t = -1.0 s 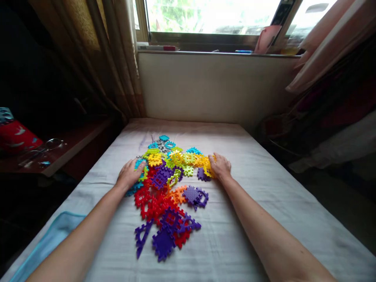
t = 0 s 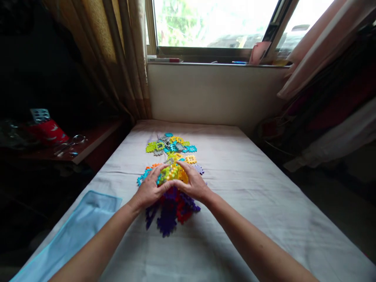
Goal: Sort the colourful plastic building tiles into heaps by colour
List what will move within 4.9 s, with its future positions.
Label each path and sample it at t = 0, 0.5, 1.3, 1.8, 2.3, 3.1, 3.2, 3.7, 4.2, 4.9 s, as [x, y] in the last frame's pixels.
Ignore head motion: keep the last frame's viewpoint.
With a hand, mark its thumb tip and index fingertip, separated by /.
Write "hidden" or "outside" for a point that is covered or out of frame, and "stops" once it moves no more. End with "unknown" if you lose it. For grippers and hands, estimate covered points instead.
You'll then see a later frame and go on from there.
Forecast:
pile of colourful plastic tiles: [170, 184] [171, 174] [172, 176] [178, 175] [177, 177] [178, 176] [178, 178] [175, 184] [172, 194] [182, 194]
left hand: [172, 183]/[168, 166] [173, 183]/[165, 159] [160, 164]/[158, 159] [174, 159]/[170, 154] [167, 136]/[165, 134] [176, 139]/[171, 138] [177, 140]/[173, 139] [171, 160]/[172, 155] [154, 152]/[156, 152] [179, 185]/[175, 169]
right hand: [172, 184]/[175, 163] [178, 184]/[178, 162] [188, 162]/[186, 159] [183, 162]/[184, 158] [179, 134]/[174, 135] [172, 139]/[176, 141] [172, 140]/[177, 144] [187, 169]/[183, 164] [169, 139]/[173, 134] [197, 187]/[192, 169]

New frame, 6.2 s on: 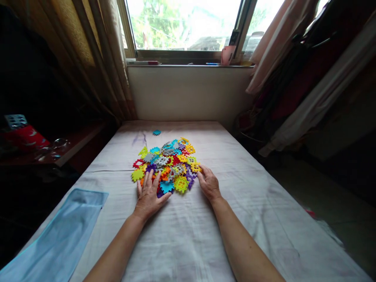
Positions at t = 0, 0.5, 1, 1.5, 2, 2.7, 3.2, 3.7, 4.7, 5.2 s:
pile of colourful plastic tiles: [167, 166] [166, 167] [166, 167] [166, 167] [166, 167] [157, 171] stops
lime green square tile: [181, 184] [181, 184] [181, 184] [175, 167] [189, 154] [177, 152] [199, 159] [197, 158] [194, 158] [194, 158]
left hand: [167, 190]/[160, 172] [108, 167]/[117, 164] [110, 165]/[120, 162] [112, 166]/[121, 162] [113, 164]/[120, 162] [124, 162]/[129, 160] [120, 161]/[127, 160] stops
right hand: [199, 172]/[196, 165] [207, 168]/[204, 168] [181, 191]/[183, 178] [183, 187]/[183, 178] [192, 156]/[194, 155] [179, 161]/[181, 157] [200, 164]/[202, 162] [200, 162]/[200, 160] [165, 183]/[165, 173] [165, 190]/[164, 175]

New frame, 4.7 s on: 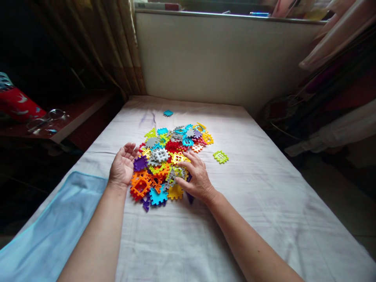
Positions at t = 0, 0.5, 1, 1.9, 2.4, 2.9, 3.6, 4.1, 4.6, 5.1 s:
lime green square frame tile: [178, 174] [175, 176] [205, 153] [220, 157] [226, 155] stops
yellow window tile: [200, 162] [200, 162] [200, 162] [200, 162] [203, 161] [219, 169] [223, 173] stops
yellow window tile: [178, 157] [178, 157] [178, 157] [178, 157] [178, 157] [178, 157] [178, 157] [193, 156] [192, 156] [223, 166]
right hand: [176, 178]/[177, 166] [174, 186]/[175, 169] [202, 160]/[206, 149] [217, 160]/[224, 154] [203, 166]/[203, 157] [213, 175]/[213, 168] [193, 165]/[188, 154] [191, 163]/[188, 156] [188, 161]/[187, 156] [220, 171]/[219, 164]

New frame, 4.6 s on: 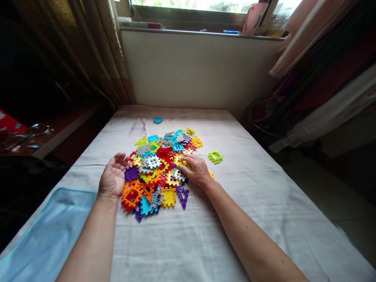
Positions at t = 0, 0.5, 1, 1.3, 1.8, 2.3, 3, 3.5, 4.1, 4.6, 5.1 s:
yellow window tile: [211, 175] [211, 175] [206, 183] [212, 182] [223, 196] [223, 196] [223, 196] [211, 181] [244, 183] stops
yellow window tile: [180, 161] [210, 167] [209, 171] [211, 173] [214, 178] [214, 178] hidden hidden hidden hidden hidden
yellow window tile: [172, 179] [172, 179] [172, 179] [172, 179] [172, 179] [171, 177] [212, 171] [209, 176] [235, 179] [235, 179] hidden
solid yellow square tile: [169, 197] [169, 197] [169, 197] [169, 197] [169, 197] [169, 197] [169, 197] [169, 197] [169, 197] [170, 194] [210, 174]
left hand: [114, 157]/[119, 155] [114, 157]/[118, 155] [109, 160]/[113, 157] [106, 164]/[109, 161] [105, 179]/[107, 174] [106, 178]/[110, 173] [107, 178]/[112, 173] stops
right hand: [179, 165]/[178, 161] [210, 172]/[209, 166] [200, 182]/[198, 171] [209, 179]/[206, 173] [182, 186]/[178, 182] [174, 184]/[175, 182] [219, 169]/[215, 167] [204, 177]/[202, 170] [185, 188]/[184, 180] [172, 203]/[169, 188] [212, 180]/[214, 169]

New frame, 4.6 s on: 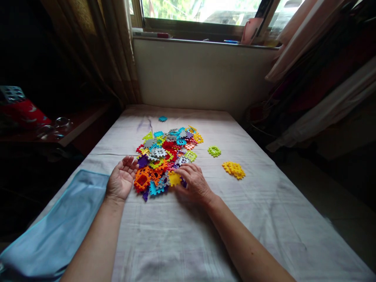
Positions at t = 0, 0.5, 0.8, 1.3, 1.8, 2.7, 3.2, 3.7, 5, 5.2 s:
solid yellow square tile: [175, 179] [209, 164] [229, 167] [226, 167] stops
lime green window tile: [191, 156] [191, 156] [191, 156] [191, 156] [190, 155] [210, 148] [214, 151] stops
right hand: [176, 186]/[173, 173] [211, 169]/[212, 160] [230, 170]/[233, 162] [228, 168]/[227, 163] [192, 161]/[190, 155] [209, 151]/[210, 148] [174, 158]/[172, 154] [170, 163]/[168, 161] [172, 162]/[173, 164] [170, 163]/[171, 164]

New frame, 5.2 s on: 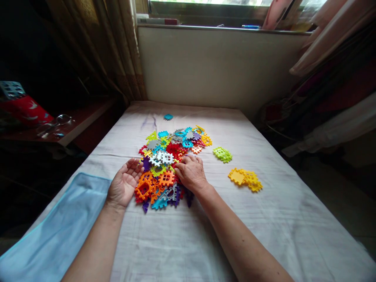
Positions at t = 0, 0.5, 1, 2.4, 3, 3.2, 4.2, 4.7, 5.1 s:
pile of colourful plastic tiles: [168, 164] [168, 164] [168, 164] [168, 164] [168, 164] [168, 164] [168, 164] [172, 165] [174, 172]
lime green tile: [175, 164] [191, 158] [228, 150] [228, 154] stops
lime green tile: [158, 170] [158, 170] [158, 170] [159, 172] [223, 151] [229, 154] [228, 158] stops
left hand: [128, 164]/[132, 161] [128, 165]/[132, 161] [128, 165]/[132, 160] [135, 165]/[139, 161] [134, 165]/[139, 161] [135, 165]/[139, 161] [133, 157]/[137, 155] [168, 153]/[164, 144] [182, 174]/[180, 159]
right hand: [175, 168]/[176, 169] [188, 162]/[188, 160] [235, 155]/[231, 151] [160, 176]/[156, 175] [223, 149]/[224, 146] [234, 152]/[235, 151] [201, 155]/[197, 154] stops

